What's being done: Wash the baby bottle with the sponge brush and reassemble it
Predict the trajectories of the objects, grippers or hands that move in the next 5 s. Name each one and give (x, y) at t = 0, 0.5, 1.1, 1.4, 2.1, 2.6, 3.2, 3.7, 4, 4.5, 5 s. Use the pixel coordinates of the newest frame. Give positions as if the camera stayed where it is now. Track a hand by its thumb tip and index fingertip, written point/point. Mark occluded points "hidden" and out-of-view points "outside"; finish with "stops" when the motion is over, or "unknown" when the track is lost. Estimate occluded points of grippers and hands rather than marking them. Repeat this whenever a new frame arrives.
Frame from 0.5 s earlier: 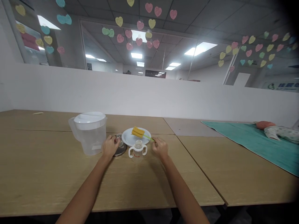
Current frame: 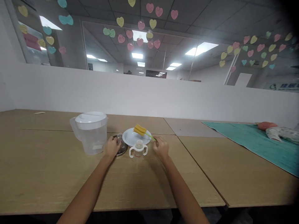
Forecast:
yellow sponge brush with green handle: (144, 133) (145, 132) (145, 133) (145, 134) (142, 137) (142, 135) (142, 136) (141, 138) (145, 135) stops
clear bottle nipple with straw: (119, 139) (114, 143) stops
white bottle collar ring: hidden (132, 138) (133, 140) (132, 139) (131, 138) (130, 138) (128, 135) (129, 135) (118, 136) (121, 144) (120, 144)
left hand: (121, 141)/(118, 143) (133, 140)/(136, 140) (137, 142)/(133, 145) (132, 138)/(132, 139) (128, 140)/(131, 139) (128, 140)/(130, 139) (127, 139)/(128, 136) (127, 139)/(128, 136) (118, 138)/(117, 135) (122, 145)/(121, 140) (122, 143)/(119, 139)

